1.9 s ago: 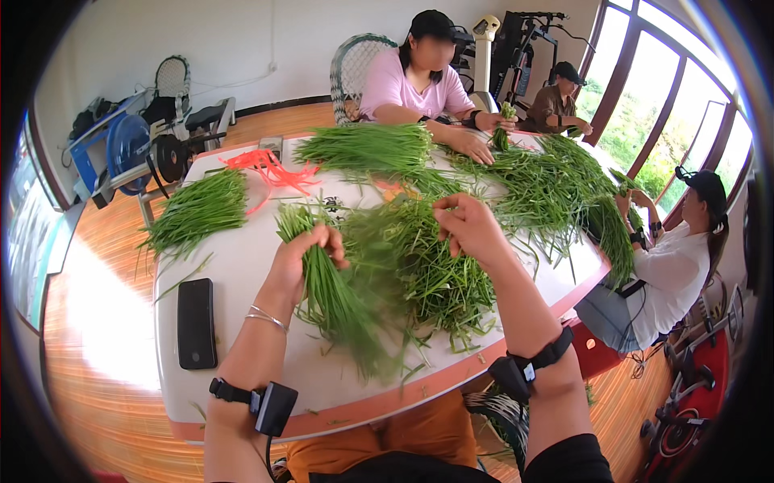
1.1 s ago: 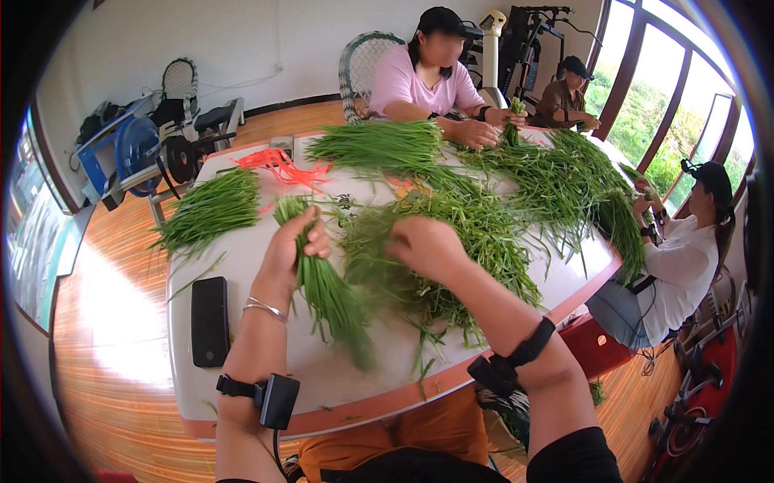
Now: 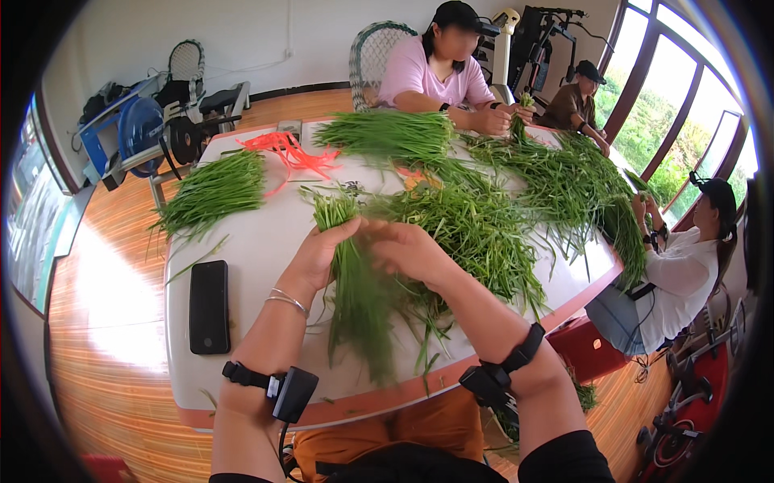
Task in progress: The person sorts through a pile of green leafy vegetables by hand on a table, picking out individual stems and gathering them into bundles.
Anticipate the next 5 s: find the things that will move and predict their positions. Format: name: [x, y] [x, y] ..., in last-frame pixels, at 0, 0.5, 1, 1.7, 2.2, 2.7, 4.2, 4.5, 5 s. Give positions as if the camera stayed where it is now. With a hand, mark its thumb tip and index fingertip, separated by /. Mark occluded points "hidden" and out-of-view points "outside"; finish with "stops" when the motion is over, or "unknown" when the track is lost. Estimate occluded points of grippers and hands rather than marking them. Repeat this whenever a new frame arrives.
large bundle of green chives: [352, 275] [338, 273] [342, 270] [339, 276] [346, 269] [343, 272] [340, 290] [342, 293] [331, 294]
left hand: [355, 218]/[365, 226] [335, 210]/[339, 218] [345, 214]/[352, 217] [338, 215]/[345, 220] [334, 207]/[343, 220] [326, 197]/[334, 217] [375, 244]/[375, 249] [373, 251]/[368, 259] [347, 227]/[341, 239]
right hand: [373, 244]/[366, 241] [423, 206]/[423, 193] [425, 188]/[431, 186] [435, 130]/[426, 134] [363, 258]/[368, 266] [421, 212]/[422, 197] [398, 251]/[401, 244] [398, 248]/[400, 242] [503, 230]/[504, 209]

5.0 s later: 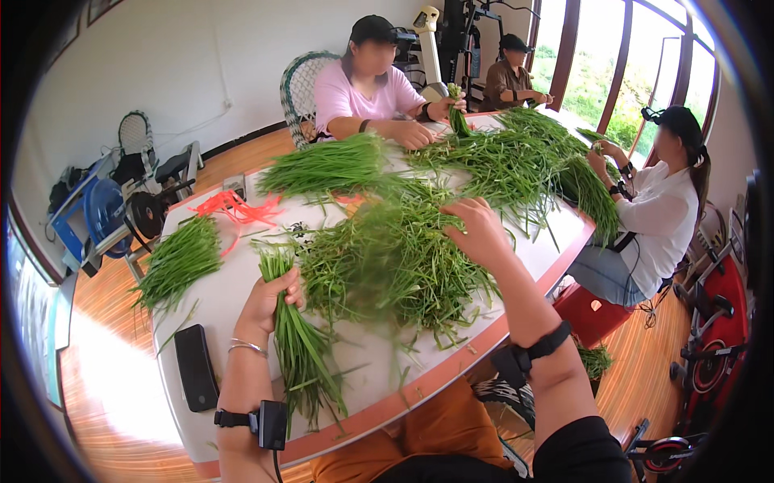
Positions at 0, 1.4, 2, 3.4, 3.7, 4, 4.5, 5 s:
large bundle of green chives: [296, 332] [304, 336] [306, 334] [311, 338] [314, 336] [305, 333] [312, 336] [300, 334]
left hand: [295, 268]/[293, 280] [309, 276]/[310, 282] [309, 274]/[311, 280] [313, 273]/[318, 286] [317, 278]/[320, 290] [301, 269]/[302, 286] [333, 282]/[331, 293] [320, 277]/[313, 289]
right hand: [447, 230]/[443, 210] [490, 260]/[489, 254] [474, 178]/[471, 179] [331, 356]/[332, 347] [350, 306]/[348, 295] [381, 269]/[377, 264] [353, 281]/[350, 276] [359, 239]/[363, 229]

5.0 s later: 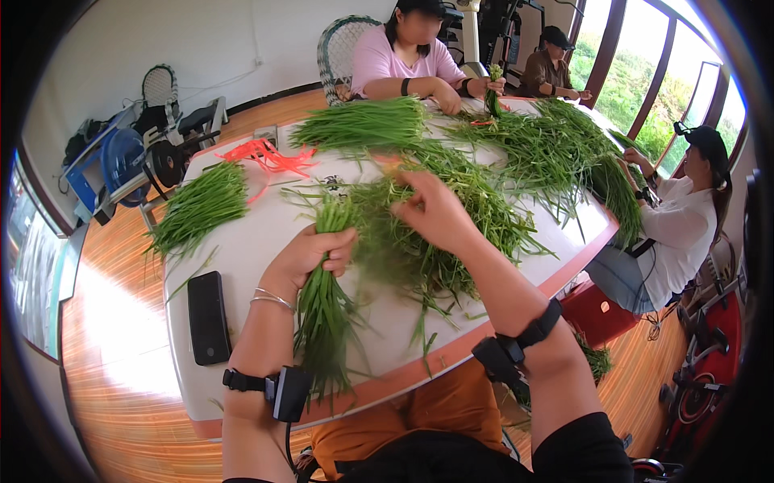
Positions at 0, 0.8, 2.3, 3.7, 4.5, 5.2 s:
large bundle of green chives: [324, 290] [317, 283] [315, 289] [294, 259] [312, 257] [196, 169]
left hand: [353, 231]/[344, 243] [326, 216]/[339, 232] [335, 224]/[329, 238] [237, 172]/[247, 184] [254, 163]/[269, 178] [152, 91]/[164, 101]
right hand: [397, 197]/[401, 187] [386, 196]/[384, 206] [373, 238]/[377, 212] [362, 276]/[357, 273] [318, 273]/[292, 267] [415, 248]/[398, 246]

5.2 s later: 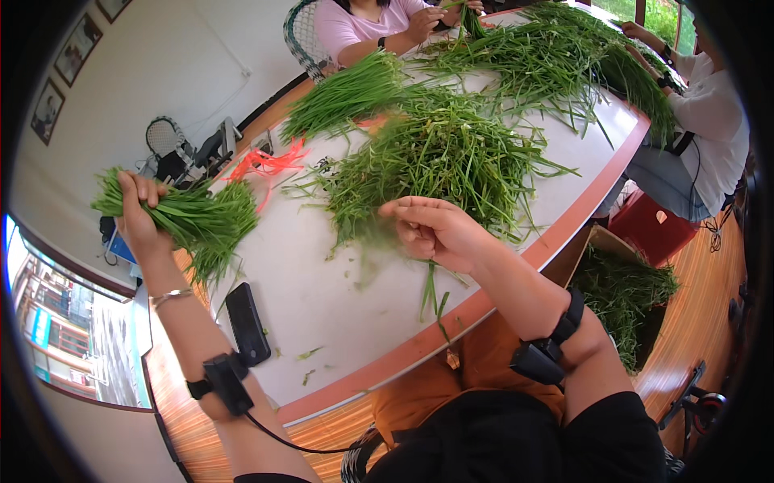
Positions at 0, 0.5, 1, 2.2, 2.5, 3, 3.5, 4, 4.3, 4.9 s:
large bundle of green chives: [179, 213] [196, 218] [217, 233] stops
small bunch of green chives: hidden hidden hidden hidden hidden [323, 168] [338, 179] [344, 192] [356, 196] [348, 197]
left hand: [123, 174]/[136, 174] [197, 207]/[194, 192] [231, 217]/[219, 206] [328, 158]/[337, 151] [308, 172]/[323, 160] [315, 164]/[323, 157] [329, 164]/[333, 157] [356, 165]/[365, 161] [373, 175]/[380, 173] [355, 170]/[360, 171]
right hand: [401, 209]/[383, 212] [415, 240]/[400, 243] [409, 242]/[397, 246] [447, 263]/[438, 262] [390, 163]/[392, 163] [375, 205]/[371, 204] [369, 193]/[374, 198] [386, 134]/[376, 126] [397, 148]/[377, 143] [381, 154]/[375, 149]

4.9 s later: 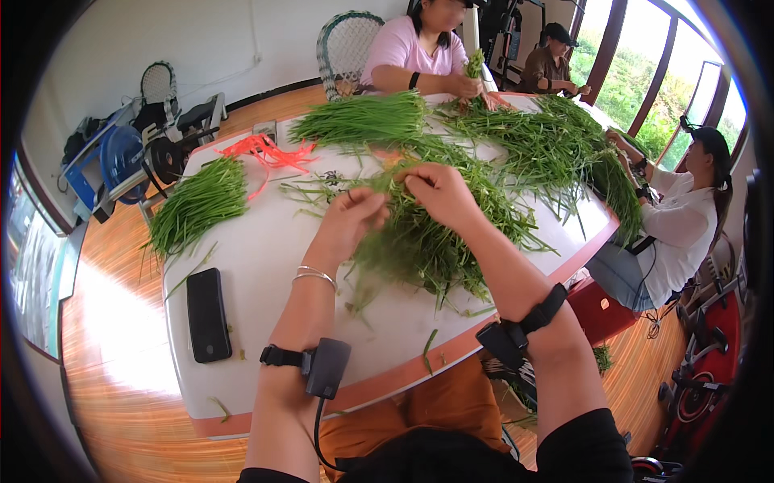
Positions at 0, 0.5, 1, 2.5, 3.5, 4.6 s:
small bunch of green chives: [360, 217] [333, 230] [337, 217] [361, 212] [379, 230] [376, 228]
left hand: [377, 195]/[380, 197] [301, 174]/[314, 177] [338, 175]/[353, 178] [347, 181]/[359, 190] [393, 186]/[391, 206] [389, 199]/[394, 203]
right hand: [409, 189]/[402, 182] [433, 276]/[443, 269] [421, 184]/[419, 194] [403, 221]/[400, 222] [416, 208]/[419, 201] [485, 238]/[496, 222]

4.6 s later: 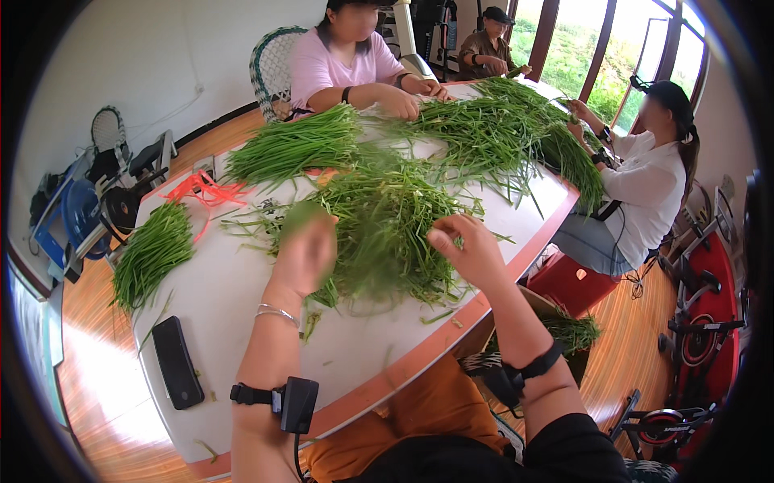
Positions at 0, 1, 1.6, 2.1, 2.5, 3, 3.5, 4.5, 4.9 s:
small bunch of green chives: [314, 251] [292, 245] [265, 239] [291, 246] [263, 240] [201, 225] [313, 214] [295, 219] [278, 218]
tangled heap of loose chives: [393, 229] [373, 230] [350, 232] [360, 227] [345, 224] [343, 229] [350, 226] stops
left hand: [322, 219]/[328, 222] [278, 214]/[293, 209] [250, 215]/[265, 210] [331, 249]/[319, 227] [295, 238]/[277, 218] [234, 215]/[225, 202] [341, 205]/[335, 194] [304, 197]/[316, 197] [289, 203]/[292, 201]
right hand: [428, 242]/[439, 222] [389, 194]/[383, 188] [396, 167]/[389, 172] [397, 171]/[394, 173] [367, 199]/[361, 190] [356, 206]/[347, 197] [353, 203]/[352, 206] [341, 219]/[339, 220] [362, 187]/[357, 197]

